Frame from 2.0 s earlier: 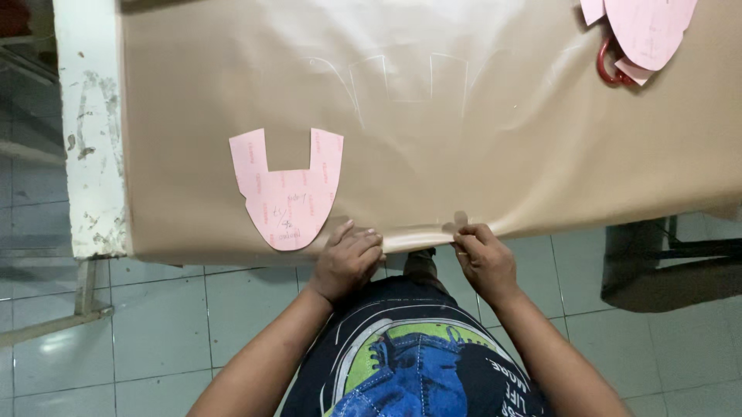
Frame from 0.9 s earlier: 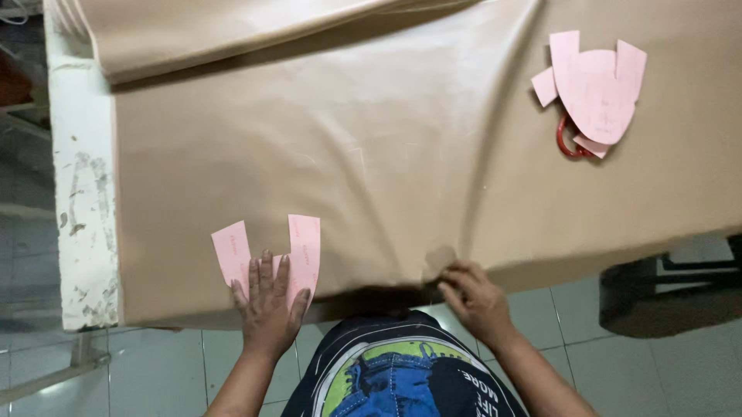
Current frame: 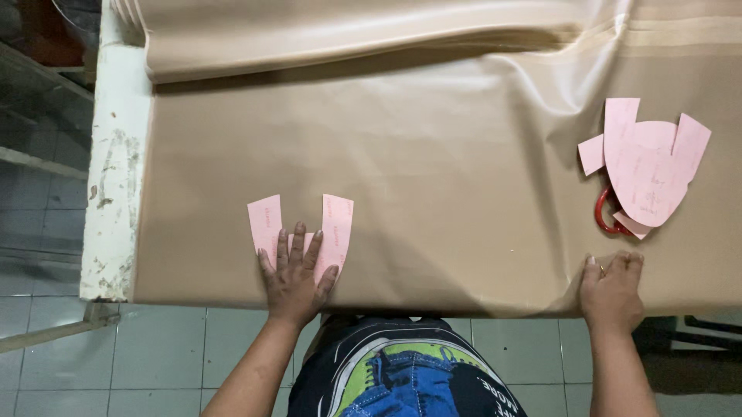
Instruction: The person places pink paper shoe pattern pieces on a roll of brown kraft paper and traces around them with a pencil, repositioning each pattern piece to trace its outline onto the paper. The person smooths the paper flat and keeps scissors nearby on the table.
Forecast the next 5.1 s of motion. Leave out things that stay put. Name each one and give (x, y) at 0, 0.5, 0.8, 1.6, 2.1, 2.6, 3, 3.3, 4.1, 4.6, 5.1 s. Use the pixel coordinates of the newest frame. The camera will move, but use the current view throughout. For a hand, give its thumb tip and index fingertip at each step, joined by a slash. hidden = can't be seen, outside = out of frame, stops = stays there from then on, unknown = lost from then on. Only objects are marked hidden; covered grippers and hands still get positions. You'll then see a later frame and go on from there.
pink U-shaped shoe pattern: (301, 250) (367, 212) (368, 193) (272, 170) (257, 177) (233, 145) (225, 142) (223, 149) (200, 144) (192, 146) (182, 146)
large brown sheet: (441, 185) (424, 178) (397, 173) (352, 147) (331, 163) stops
left hand: (333, 270)/(318, 234) (370, 226)/(353, 184) (262, 215)/(243, 184) (233, 190)/(214, 153) (214, 181)/(206, 149) (214, 170)/(202, 136) (210, 172)/(201, 136) (212, 178)/(200, 143) (213, 180)/(200, 142) stops
right hand: (591, 260)/(620, 253) (405, 254)/(415, 222) (385, 235)/(404, 201) (300, 214)/(323, 179) (292, 208)/(304, 176) (284, 171)/(290, 146) (280, 172)/(289, 146) (285, 178)/(294, 152) (290, 180)/(304, 142) stops

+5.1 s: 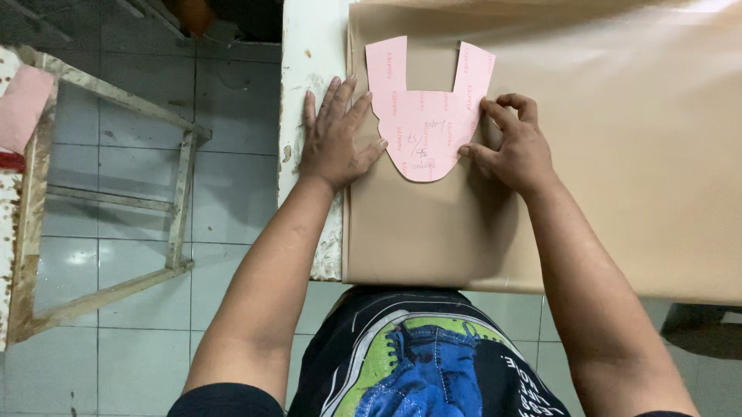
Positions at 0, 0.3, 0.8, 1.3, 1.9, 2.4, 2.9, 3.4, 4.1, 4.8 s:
thin tracing pencil: hidden hidden hidden hidden hidden hidden (460, 79) (403, 143) (392, 112) (378, 27)
left hand: (383, 144)/(367, 94) (383, 144)/(367, 95) (383, 146)/(367, 96) (384, 146)/(368, 98) (385, 148)/(370, 100) (390, 148)/(400, 122) (430, 157)/(419, 129) (455, 176)/(449, 153) (442, 157)/(431, 123) (398, 125)/(397, 77)
right hand: (463, 154)/(487, 102) (462, 154)/(487, 103) (464, 154)/(486, 104) (464, 153)/(487, 103) (465, 155)/(487, 105) (467, 155)/(489, 107) (468, 67)/(460, 69) (408, 145)/(404, 144) (392, 110)/(392, 111) (371, 25)/(370, 21)

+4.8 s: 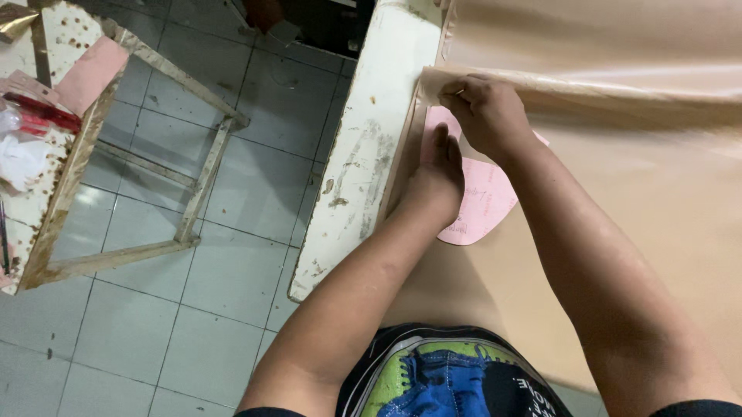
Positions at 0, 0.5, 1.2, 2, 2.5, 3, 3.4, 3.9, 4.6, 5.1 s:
pink U-shaped shoe pattern: (477, 184) (477, 184) (477, 184) (477, 184) (477, 184) (477, 184) (477, 184) (461, 178) (642, 179) (561, 185)
thin tracing pencil: (449, 96) (472, 104) (508, 160) (523, 122) (546, 148) (467, 236) (421, 204) hidden hidden hidden
left hand: (440, 178)/(449, 134) (427, 180)/(442, 130) (437, 197)/(438, 136) (443, 187)/(477, 163) (437, 185)/(472, 160) (433, 209)/(434, 147) (421, 175)/(433, 149) (421, 169)/(435, 144) (393, 146)/(407, 101) (465, 219)/(472, 191)
right hand: (443, 93)/(442, 89) (474, 102)/(477, 96) (510, 160)/(511, 158) (528, 120)/(533, 115) (545, 153)/(549, 150) (462, 250)/(462, 240) (422, 207)/(421, 199) (511, 143)/(533, 117) (695, 256)/(706, 259) (590, 248)/(606, 236)

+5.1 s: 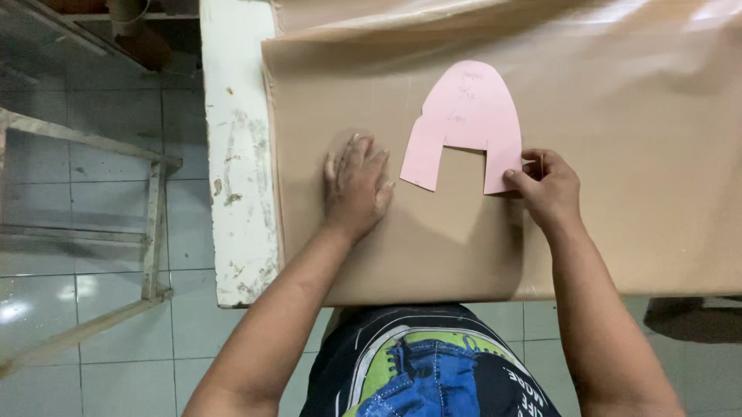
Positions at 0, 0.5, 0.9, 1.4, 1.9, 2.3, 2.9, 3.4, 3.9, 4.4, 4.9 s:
left hand: (386, 184)/(383, 156) (400, 188)/(402, 175) (399, 187)/(401, 174) (397, 186)/(401, 178) (399, 189)/(399, 175) stops
right hand: (509, 173)/(521, 157) (507, 168)/(518, 151) (508, 167)/(515, 148) (506, 168)/(514, 146) stops

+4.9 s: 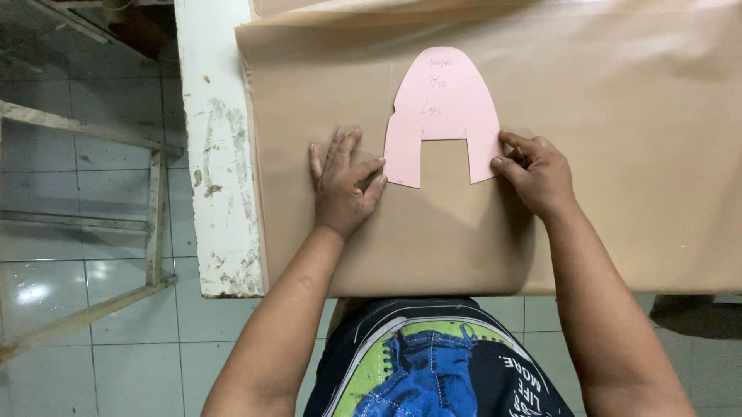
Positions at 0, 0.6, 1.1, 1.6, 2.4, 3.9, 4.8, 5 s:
thin tracing pencil: hidden hidden hidden hidden hidden (393, 115) (500, 98) (515, 164)
left hand: (383, 181)/(382, 166) (382, 178)/(383, 167) (381, 179)/(383, 168) (382, 178)/(383, 167) (381, 181)/(388, 163) (459, 178)/(460, 144) (467, 180)/(461, 133) (466, 182)/(459, 135)
right hand: (496, 162)/(503, 136) (494, 162)/(502, 136) (495, 162)/(501, 137) (495, 162)/(501, 135) (493, 161)/(499, 135) (395, 134)/(395, 125) (502, 99)/(503, 97) (519, 164)/(520, 161)

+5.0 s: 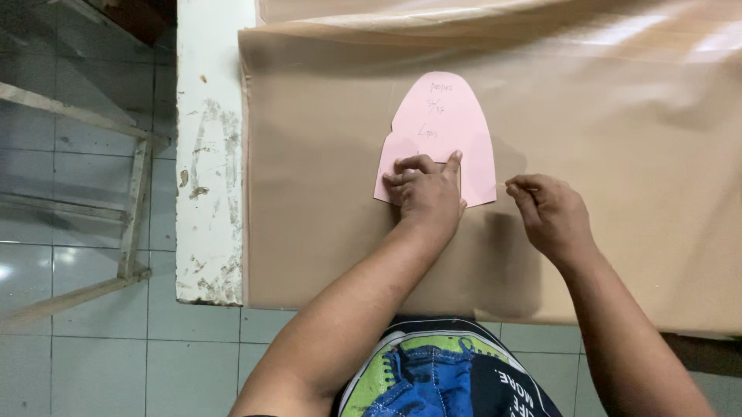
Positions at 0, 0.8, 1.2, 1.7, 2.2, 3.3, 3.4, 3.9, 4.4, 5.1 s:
pink U-shaped shoe pattern: (438, 137) (438, 137) (438, 137) (438, 137) (438, 137) (438, 137) (438, 137) (435, 132) (557, 86) (535, 142)
thin tracing pencil: (508, 185) (468, 206) (468, 168) (425, 154) (421, 210) (386, 174) (386, 174) (501, 135) (541, 141) (596, 148)
left hand: (459, 198)/(455, 152) (424, 172)/(436, 145) (408, 183)/(404, 174) (409, 150)/(416, 146) (403, 154)/(415, 146) (436, 190)/(441, 160) (436, 191)/(445, 159) (406, 191)/(404, 162) (402, 190)/(390, 153) (494, 183)/(479, 137)
right hand: (512, 186)/(513, 182) (474, 213)/(475, 208) (473, 170)/(475, 167) (432, 158)/(434, 152) (429, 219)/(427, 213) (386, 181)/(384, 173) (386, 179)/(383, 172) (491, 135)/(495, 121) (621, 122)/(614, 113) (574, 154)/(592, 126)

